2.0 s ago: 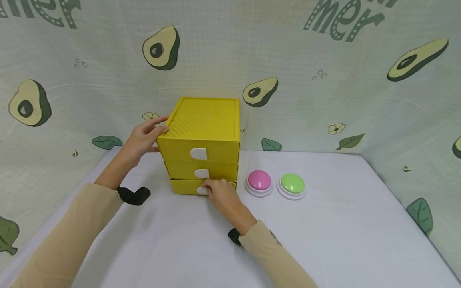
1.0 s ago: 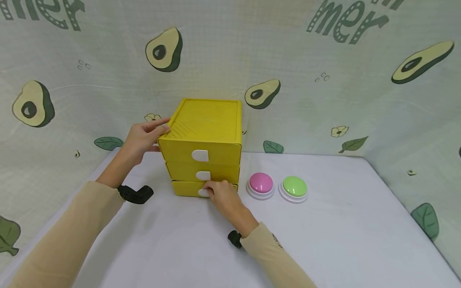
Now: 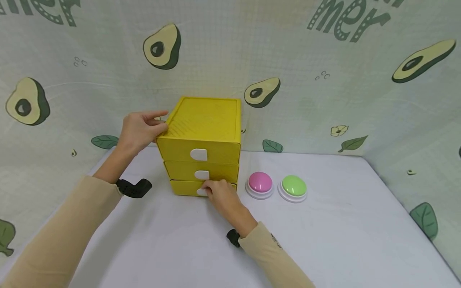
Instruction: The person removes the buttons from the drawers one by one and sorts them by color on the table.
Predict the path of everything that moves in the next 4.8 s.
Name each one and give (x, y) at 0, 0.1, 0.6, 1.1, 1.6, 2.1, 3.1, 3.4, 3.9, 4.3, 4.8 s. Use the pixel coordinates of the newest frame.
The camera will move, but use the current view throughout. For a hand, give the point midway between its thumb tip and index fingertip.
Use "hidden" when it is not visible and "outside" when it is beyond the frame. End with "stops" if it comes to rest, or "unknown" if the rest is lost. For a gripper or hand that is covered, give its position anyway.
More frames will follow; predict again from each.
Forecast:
yellow middle drawer with white handle: (202, 171) (202, 171) (202, 171) (202, 171) (202, 171) (202, 171) (201, 176) (200, 178) (200, 181) (199, 182) (198, 184)
right hand: (203, 191) (203, 191) (203, 189) (206, 190) (205, 177) (204, 175) (203, 180) (203, 185) (202, 190) (203, 193) (201, 199)

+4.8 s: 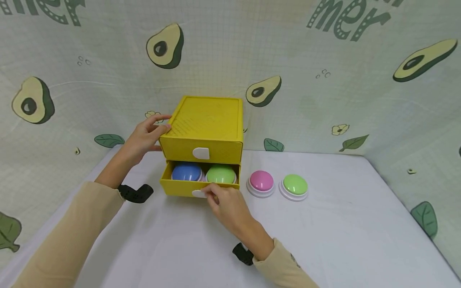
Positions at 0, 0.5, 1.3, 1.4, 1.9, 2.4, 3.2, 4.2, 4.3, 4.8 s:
yellow middle drawer with white handle: (201, 182) (200, 184) (199, 188) (199, 188) (199, 190) stops
green button with white base: (221, 176) (221, 176) (221, 176) (221, 176) (221, 176) (221, 176) (221, 176) (221, 176) (221, 176) (218, 189)
right hand: (204, 196) (204, 200) (202, 208) (202, 209) (201, 215) (200, 218) (209, 210) (214, 194) stops

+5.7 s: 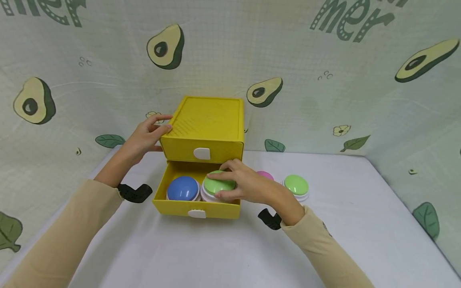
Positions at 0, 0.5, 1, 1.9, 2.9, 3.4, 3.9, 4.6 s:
green button with white base: (218, 186) (223, 180) (247, 184) (291, 209) (298, 219) stops
right hand: (213, 190) (219, 181) (245, 185) (291, 212) (297, 222) (299, 223) (299, 224) (295, 219)

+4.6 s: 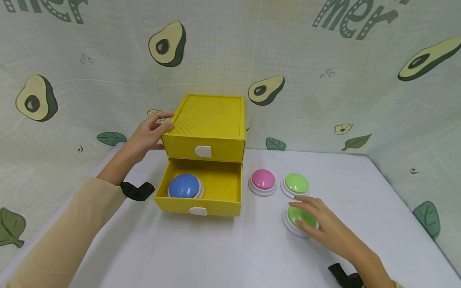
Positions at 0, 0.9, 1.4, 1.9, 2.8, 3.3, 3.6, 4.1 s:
right hand: (296, 217) (227, 197) (195, 187) (181, 188) stops

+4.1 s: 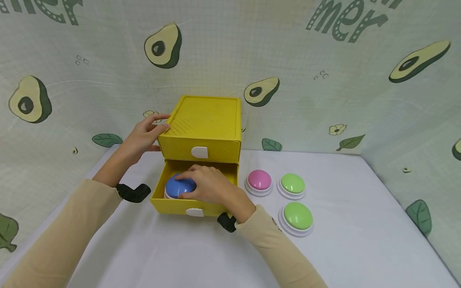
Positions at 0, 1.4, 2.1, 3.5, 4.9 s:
blue button with white base: (181, 187) (196, 176) (231, 172) (299, 176) (325, 189)
right hand: (175, 191) (192, 177) (231, 174) (305, 176) (330, 186)

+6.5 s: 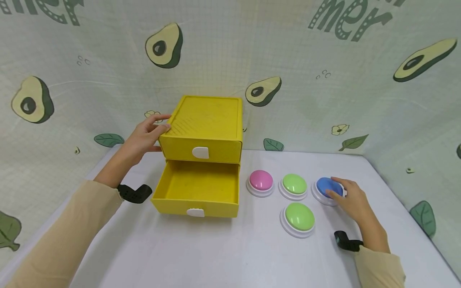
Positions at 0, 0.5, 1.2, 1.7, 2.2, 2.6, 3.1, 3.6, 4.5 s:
yellow middle drawer with white handle: (197, 193) (197, 193) (197, 193) (197, 193) (197, 193) (197, 193) (197, 193) (197, 191) (200, 183)
right hand: (333, 186) (319, 180) (269, 202) (224, 228) (200, 225) (198, 219) (198, 216) (198, 213) (202, 196)

